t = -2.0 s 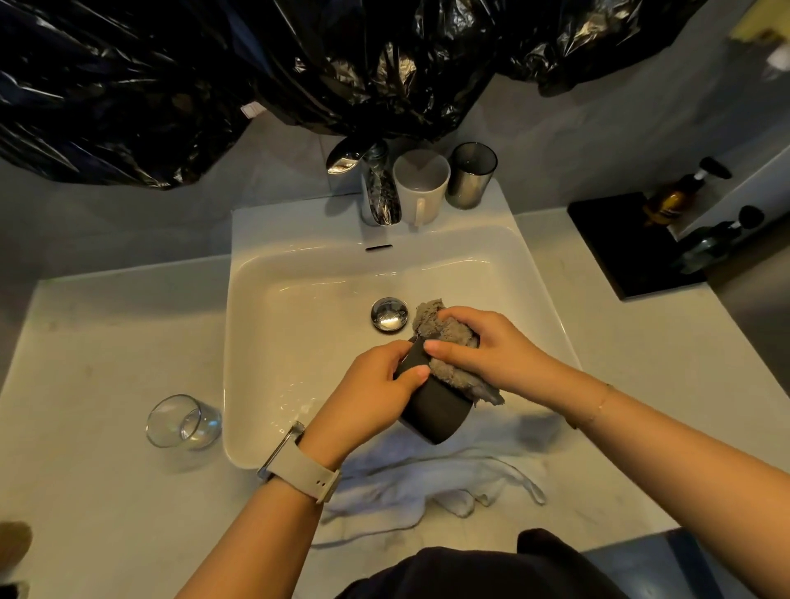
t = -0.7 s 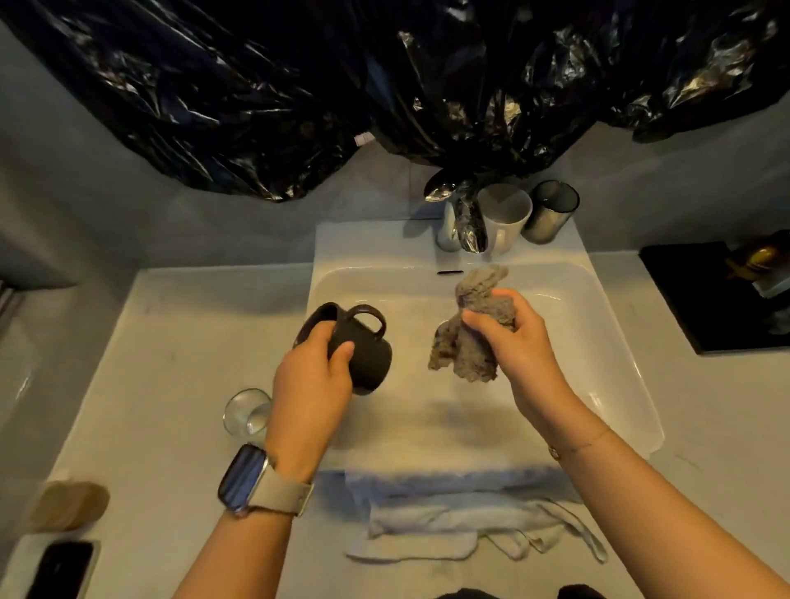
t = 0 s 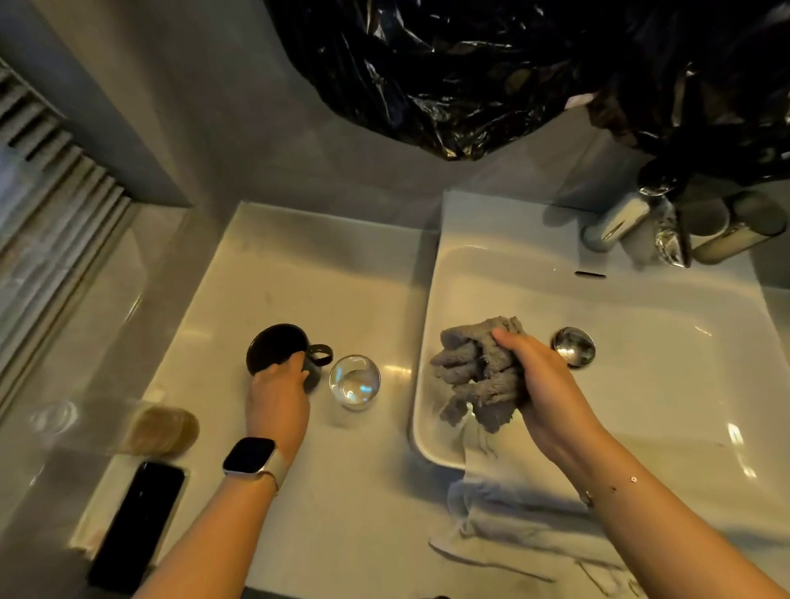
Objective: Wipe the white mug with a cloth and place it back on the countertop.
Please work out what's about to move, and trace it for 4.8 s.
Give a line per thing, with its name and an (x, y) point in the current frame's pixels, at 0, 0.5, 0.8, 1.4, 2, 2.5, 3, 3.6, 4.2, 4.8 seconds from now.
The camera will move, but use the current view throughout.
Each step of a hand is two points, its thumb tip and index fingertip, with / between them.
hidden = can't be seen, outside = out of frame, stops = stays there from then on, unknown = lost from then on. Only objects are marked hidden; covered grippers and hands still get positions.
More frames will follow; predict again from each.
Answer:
white mug: (701, 226) (701, 226) (701, 226) (701, 226) (732, 271) (730, 335) (697, 364) (712, 419) (740, 422) outside
grey cloth: (481, 371) (509, 367) (620, 346) outside outside outside outside (750, 430) (777, 444) outside
left hand: (294, 376)/(296, 362) (310, 391)/(313, 368) (441, 347)/(443, 319) (708, 278)/(663, 255) (690, 277)/(693, 305) (726, 369)/(700, 376) (690, 334)/(674, 353) (702, 360)/(723, 359) (780, 356)/(776, 378) outside
right hand: (494, 332)/(477, 336) (533, 328)/(517, 334) (698, 312)/(669, 296) outside outside outside outside (773, 410)/(766, 372) (771, 465)/(775, 429) outside

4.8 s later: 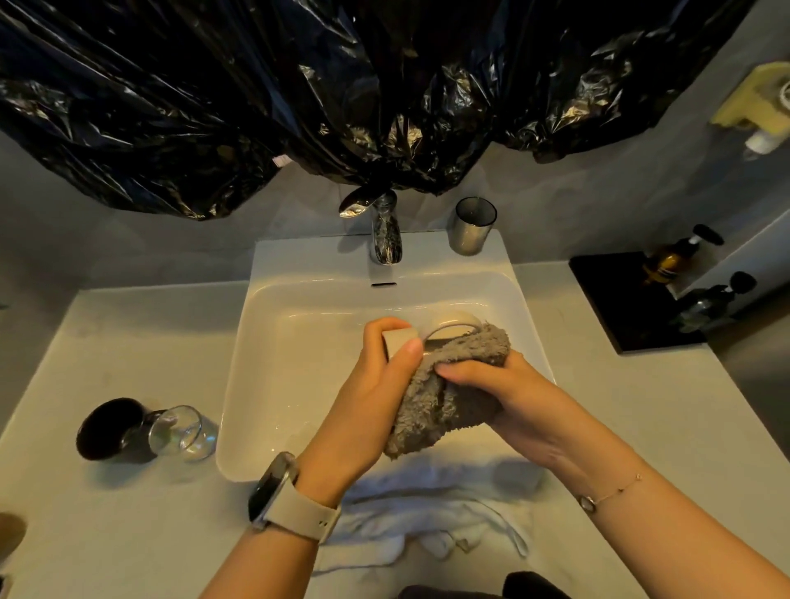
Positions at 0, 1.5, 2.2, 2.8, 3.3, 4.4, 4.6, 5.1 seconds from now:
white mug: (413, 350) (428, 374) (431, 378) (434, 381) hidden hidden (427, 383) (473, 374)
grey cloth: (447, 389) (478, 394) (479, 399) (485, 407) (475, 408) (481, 399) (479, 405) (480, 413)
left hand: (424, 336)/(420, 328) (440, 374)/(436, 338) (433, 332)/(449, 350) (456, 366)/(448, 356) (422, 367)/(443, 369) (434, 336)/(457, 347) (442, 364)/(449, 361) (436, 352)/(466, 369)
right hand: (436, 378)/(421, 350) (481, 367)/(443, 364) (430, 415)/(435, 374) (466, 378)/(442, 369) (442, 428)/(442, 383) (445, 418)/(455, 379) (445, 405)/(439, 375) (441, 437)/(456, 391)

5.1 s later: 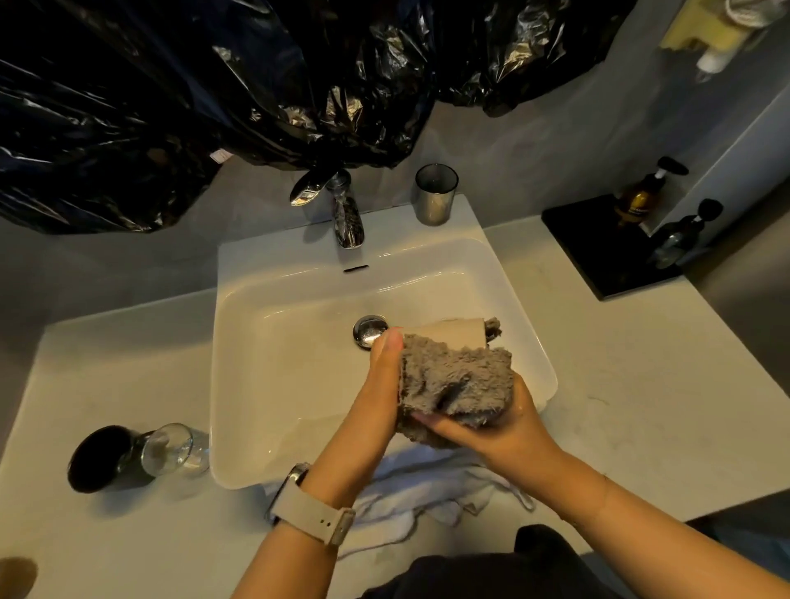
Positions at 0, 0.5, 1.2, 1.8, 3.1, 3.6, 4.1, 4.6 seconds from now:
white mug: (444, 346) (403, 383) (426, 366) (424, 368) (396, 391) (417, 399) (416, 398) (405, 391)
grey cloth: (456, 383) (456, 388) (476, 358) (478, 370) (467, 344) (461, 353) (470, 365) (463, 364)
left hand: (402, 330)/(442, 341) (430, 393)/(410, 328) (445, 378)/(413, 326) (442, 380)/(414, 328) (361, 348)/(384, 335) (386, 363)/(405, 341) (391, 360)/(401, 338) (374, 342)/(395, 337)
right hand: (421, 414)/(428, 365) (431, 343)/(401, 348) (474, 316)/(456, 321) (474, 341)/(452, 348) (449, 348)/(426, 334) (437, 342)/(427, 360) (435, 343)/(434, 363) (440, 342)/(425, 358)

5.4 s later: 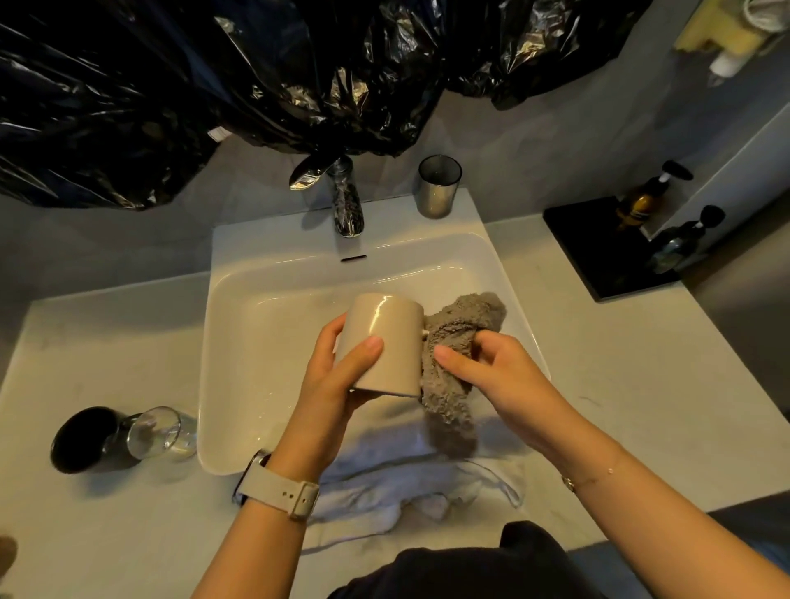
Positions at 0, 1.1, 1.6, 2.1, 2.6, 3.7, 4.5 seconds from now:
white mug: (384, 346) (396, 338) (375, 344) (395, 379) (404, 366) (407, 353) (414, 355)
grey cloth: (454, 362) (445, 377) (454, 352) (436, 346) (449, 367) (463, 347) (460, 366)
left hand: (378, 344)/(367, 313) (394, 334)/(371, 300) (355, 317)/(349, 328) (389, 327)/(388, 342) (407, 330)/(385, 327) (402, 296)/(415, 313) (408, 318)/(400, 308)
right hand: (436, 348)/(433, 347) (444, 314)/(420, 330) (431, 354)/(465, 341) (412, 342)/(413, 316) (415, 312)/(402, 325) (430, 363)/(445, 305) (438, 323)/(434, 307)

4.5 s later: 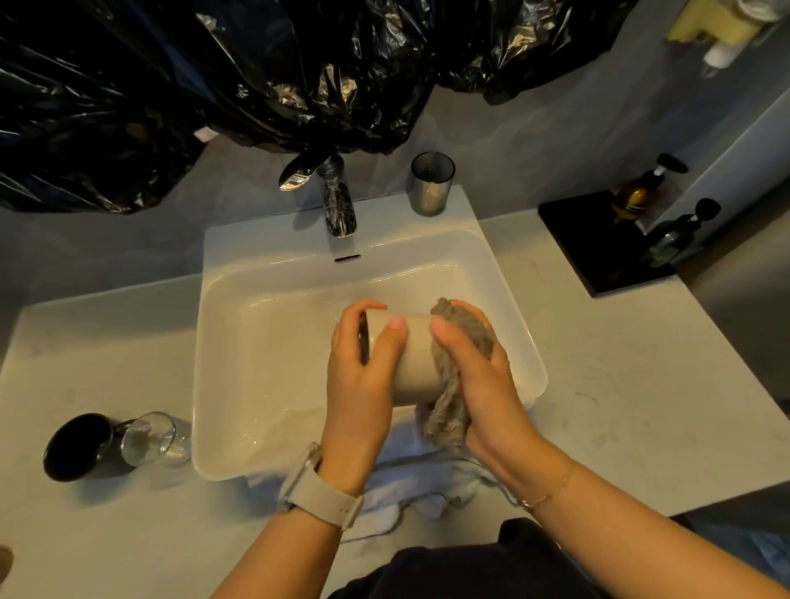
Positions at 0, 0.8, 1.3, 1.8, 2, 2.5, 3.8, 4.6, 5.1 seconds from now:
white mug: (407, 358) (375, 357) (381, 358) (400, 363) (387, 360) (404, 332) (402, 354) (399, 354) (378, 323)
grey cloth: (454, 368) (441, 394) (441, 386) (449, 373) (434, 359) (453, 360) (446, 357) (455, 368) (411, 352)
left hand: (400, 321)/(393, 310) (345, 322)/(367, 322) (347, 321)/(368, 322) (390, 340)/(375, 320) (372, 318)/(376, 320) (377, 339)/(380, 307) (351, 319)/(357, 348) (342, 312)/(376, 311) (337, 310)/(338, 346)
right hand: (430, 325)/(427, 309) (413, 382)/(422, 335) (417, 367)/(419, 318) (407, 302)/(390, 328) (402, 321)/(415, 303) (445, 275)/(427, 296) (436, 280)/(399, 297) (438, 280)/(409, 288) (396, 369)/(393, 315)

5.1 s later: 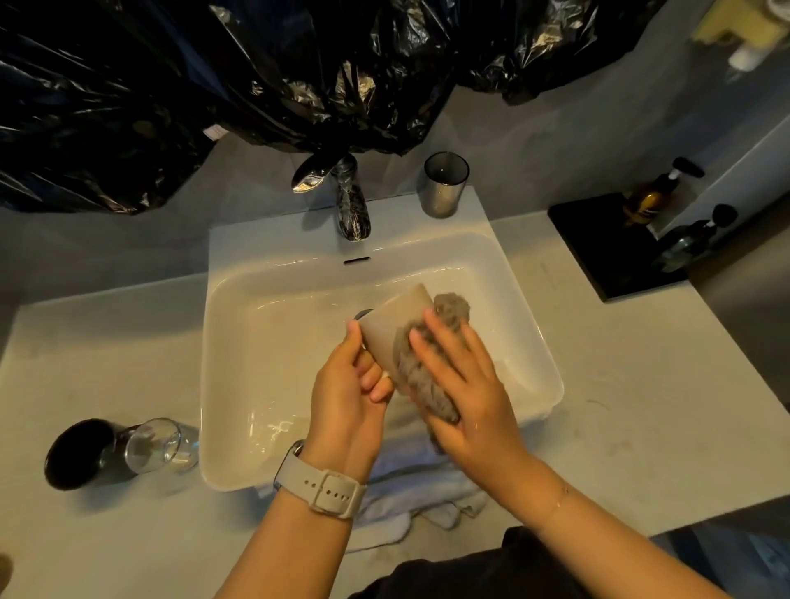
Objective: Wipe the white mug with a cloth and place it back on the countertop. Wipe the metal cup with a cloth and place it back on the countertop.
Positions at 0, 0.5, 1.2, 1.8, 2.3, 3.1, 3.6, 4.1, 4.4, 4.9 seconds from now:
white mug: (397, 333) (391, 368) (408, 361) (403, 400) (407, 404) (242, 363) (159, 351) (179, 361) (176, 373) (169, 380)
grey cloth: (432, 364) (443, 393) (473, 313) (426, 367) (429, 370) (334, 330) (235, 347) (234, 356) (238, 359) (284, 355)
left hand: (354, 319)/(356, 357) (355, 353)/(351, 390) (370, 381)/(363, 406) (394, 379)/(371, 399) (396, 378)/(366, 390) (194, 361)/(179, 394) (130, 352)/(122, 375) (155, 371)/(155, 393) (155, 397)/(164, 413) (136, 400)/(137, 399)
right hand: (417, 382)/(414, 326) (420, 395)/(418, 350) (466, 271)/(442, 282) (401, 366)/(430, 334) (419, 375)/(416, 349) (323, 330)/(328, 305) (225, 345)/(230, 329) (223, 360)/(232, 330) (221, 338)/(244, 324) (285, 316)/(288, 320)

